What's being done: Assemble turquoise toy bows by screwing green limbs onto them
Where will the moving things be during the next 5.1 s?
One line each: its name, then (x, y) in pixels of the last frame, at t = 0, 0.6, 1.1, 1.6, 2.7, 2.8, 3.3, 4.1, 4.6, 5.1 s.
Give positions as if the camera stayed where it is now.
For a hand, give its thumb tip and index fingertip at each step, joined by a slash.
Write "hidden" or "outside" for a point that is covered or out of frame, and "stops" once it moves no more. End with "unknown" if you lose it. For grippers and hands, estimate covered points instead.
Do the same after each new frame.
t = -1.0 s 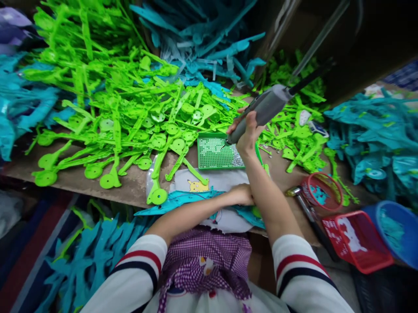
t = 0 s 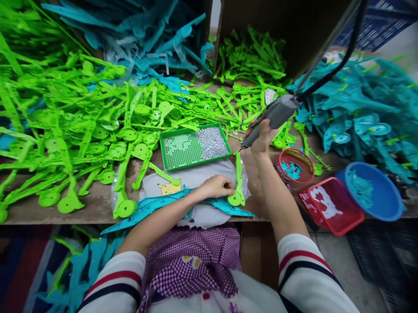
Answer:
grey electric screwdriver: (272, 118) (259, 119) (205, 106) (204, 109) (303, 164) (300, 162) (291, 155) (198, 100) (199, 107) (243, 87)
left hand: (233, 193)/(231, 193) (234, 193)/(232, 193) (235, 195)/(233, 189) (233, 194)/(233, 189) (234, 192)/(231, 193) (234, 192)/(232, 193) (234, 192)/(233, 193) (234, 194)/(234, 187) (233, 193)/(234, 188) (237, 202)/(233, 195)
right hand: (266, 119)/(253, 124) (252, 119)/(247, 126) (183, 108)/(179, 115) (185, 114)/(183, 120) (289, 169)/(258, 161) unknown

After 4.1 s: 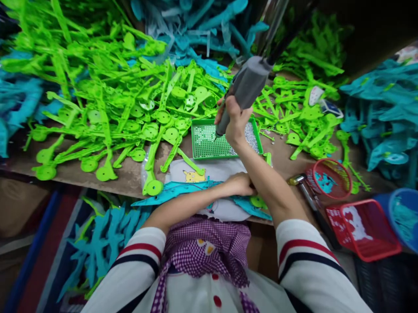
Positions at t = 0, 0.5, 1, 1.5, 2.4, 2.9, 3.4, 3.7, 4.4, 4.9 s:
grey electric screwdriver: (243, 91) (240, 99) (312, 84) outside (370, 220) (360, 220) (351, 218) (348, 215) (292, 153) (254, 141)
green plastic bow limb: (264, 186) (259, 187) (262, 186) (271, 187) (270, 185) (269, 184) (271, 184) (272, 183) (274, 218) (274, 218)
open turquoise bow shell: (199, 186) (201, 190) (199, 187) (203, 184) (204, 182) (204, 182) (204, 182) (204, 183) (212, 194) (207, 195)
left hand: (257, 196)/(257, 189) (256, 194)/(256, 189) (260, 204)/(256, 196) (262, 201)/(267, 187) (259, 200)/(264, 191) (259, 200)/(264, 190) (258, 200)/(262, 192) (258, 200)/(262, 192) (208, 217)/(216, 214) (205, 181)/(207, 180)
right hand: (228, 97)/(220, 107) (223, 102)/(219, 107) (301, 97)/(264, 103) (390, 228)/(325, 191) (339, 218)/(305, 191) (328, 215)/(302, 188) (318, 213)/(294, 194) (315, 211)/(288, 190) (266, 176)/(266, 165) (225, 179)/(233, 169)

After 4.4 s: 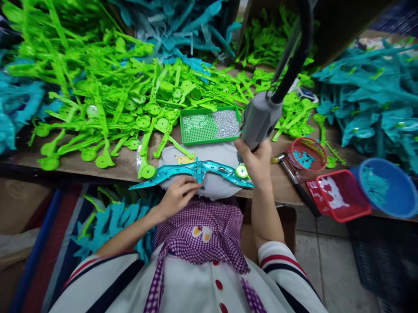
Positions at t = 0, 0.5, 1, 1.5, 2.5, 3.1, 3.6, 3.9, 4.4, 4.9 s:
grey electric screwdriver: (259, 122) (229, 115) (85, 24) stops
left hand: (196, 189)/(203, 186) (192, 158)/(194, 157) (208, 162)/(208, 161) (207, 162)/(208, 160) (207, 162)/(207, 163) (204, 171)/(202, 171) (206, 174)/(206, 175) (206, 169)/(208, 171) (205, 167)/(207, 168) (206, 176)/(208, 178)
right hand: (236, 139)/(239, 134) (205, 147)/(213, 141) (204, 187)/(210, 180) (203, 184)/(207, 187) (219, 175)/(221, 173) (215, 156)/(212, 154) (197, 158)/(190, 161) (206, 147)/(201, 145) (203, 173)/(204, 173) (195, 157)/(199, 161)

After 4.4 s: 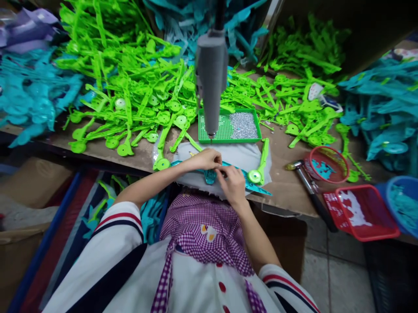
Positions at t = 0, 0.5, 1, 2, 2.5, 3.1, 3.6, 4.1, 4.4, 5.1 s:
left hand: (218, 166)/(220, 166) (219, 174)/(220, 177) (218, 167)/(219, 167) (216, 166)/(216, 168) (217, 169)/(217, 171) (216, 169)/(217, 172) (216, 169)/(217, 172) (217, 169)/(219, 169) (217, 168)/(217, 166) (216, 167)/(221, 164)
right hand: (217, 170)/(217, 171) (210, 154)/(212, 159) (213, 176)/(217, 172) (226, 163)/(225, 159) (224, 164)/(220, 159) (221, 162)/(219, 164) (219, 164)/(217, 165) (216, 165)/(221, 164) (218, 163)/(220, 164) (237, 143)/(236, 142)

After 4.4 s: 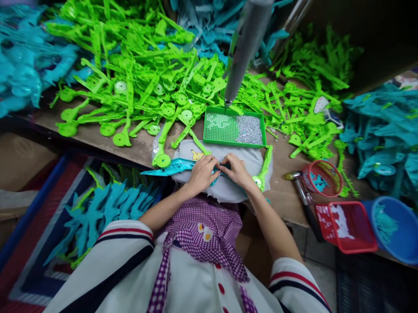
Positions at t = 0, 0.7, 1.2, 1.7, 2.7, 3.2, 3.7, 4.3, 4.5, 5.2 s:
left hand: (218, 170)/(219, 168) (218, 169)/(223, 167) (213, 173)/(223, 173) (219, 179)/(224, 172) stops
right hand: (219, 165)/(222, 166) (245, 148)/(243, 146) (241, 176)/(239, 175) (234, 177)/(235, 176) (233, 182)/(231, 177) (230, 171)/(226, 170) (234, 174)/(231, 169) (230, 170)/(228, 172) (230, 168)/(229, 171) (229, 168)/(227, 168)

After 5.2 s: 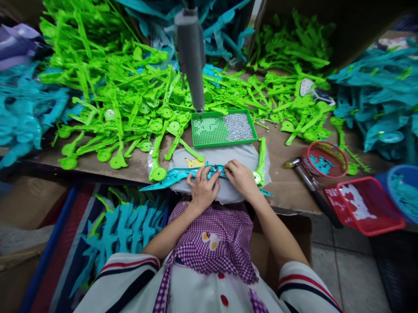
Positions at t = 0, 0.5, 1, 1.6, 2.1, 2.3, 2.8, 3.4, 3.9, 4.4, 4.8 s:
turquoise bow cover shell: hidden hidden hidden hidden hidden hidden outside (269, 159) (245, 169) (243, 170) (246, 174)
right hand: (225, 169)/(223, 169) (227, 166)/(224, 166) (227, 178)/(224, 175) (244, 156)/(238, 150) (351, 125)/(347, 121) (370, 109)/(370, 106) outside/(413, 60) (352, 102)/(347, 103) (266, 121)/(263, 116) (259, 153)/(257, 149) (257, 142)/(270, 136)

